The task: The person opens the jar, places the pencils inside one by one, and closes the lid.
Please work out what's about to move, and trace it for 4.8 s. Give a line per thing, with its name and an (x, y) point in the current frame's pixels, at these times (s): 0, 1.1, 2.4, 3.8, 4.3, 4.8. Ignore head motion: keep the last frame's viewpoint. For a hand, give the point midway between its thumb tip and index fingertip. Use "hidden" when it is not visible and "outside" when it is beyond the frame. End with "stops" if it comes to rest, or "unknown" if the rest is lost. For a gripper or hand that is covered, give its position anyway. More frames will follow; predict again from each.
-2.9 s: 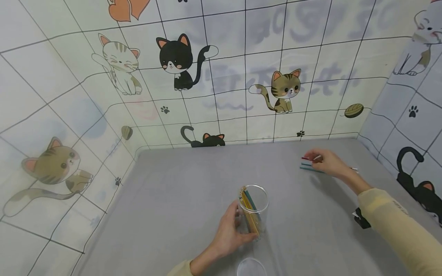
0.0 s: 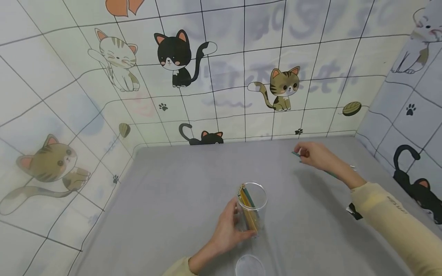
teal pencil: (320, 168) (291, 167) (254, 153) (253, 201) stops
right hand: (301, 156) (279, 142) (255, 126) (246, 160) (269, 153) (284, 154)

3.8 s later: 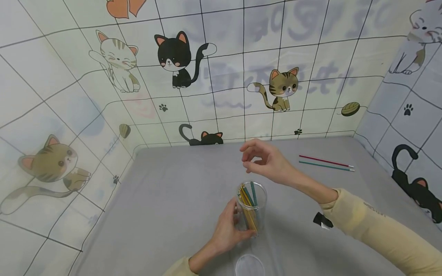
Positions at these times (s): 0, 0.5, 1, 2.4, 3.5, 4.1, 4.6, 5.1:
right hand: (246, 159) (268, 152) (283, 154) (298, 156) (307, 156) stops

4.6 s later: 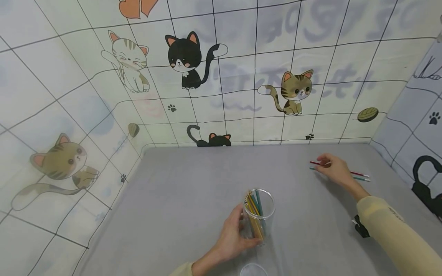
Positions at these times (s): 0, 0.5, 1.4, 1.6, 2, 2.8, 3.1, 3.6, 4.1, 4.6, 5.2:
teal pencil: (340, 175) (340, 175) (340, 174) (339, 174) (337, 175) (333, 177) (328, 179) (320, 179) (309, 178) (301, 176) (291, 171)
right hand: (320, 164) (319, 164) (318, 168) (318, 169) (319, 169) (314, 164) (308, 163) (301, 161) (292, 158) (284, 151) (277, 144)

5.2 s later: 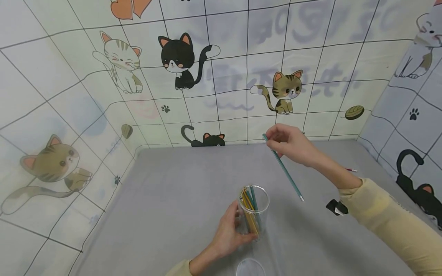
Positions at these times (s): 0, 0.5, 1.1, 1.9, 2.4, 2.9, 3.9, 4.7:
teal pencil: (283, 167) (275, 161) (261, 157) (254, 167) (251, 180) (248, 188) (254, 205) hidden
right hand: (270, 141) (264, 132) (257, 127) (250, 139) (246, 152) (242, 166) (243, 169) (247, 172)

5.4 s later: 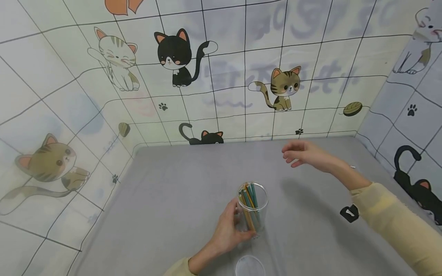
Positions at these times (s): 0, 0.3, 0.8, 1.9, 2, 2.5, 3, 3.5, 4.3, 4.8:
right hand: (287, 154) (294, 154) (305, 154) (314, 153) (314, 153) (315, 153) (315, 151) (313, 153) (312, 159) (314, 160)

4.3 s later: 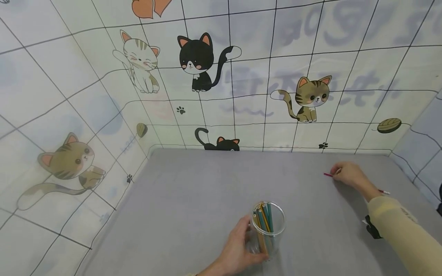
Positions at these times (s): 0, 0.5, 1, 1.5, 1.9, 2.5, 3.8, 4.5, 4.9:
red pencil: (356, 183) (355, 188) (351, 184) (345, 180) (323, 171) (300, 169) (275, 184) (267, 199) (265, 207)

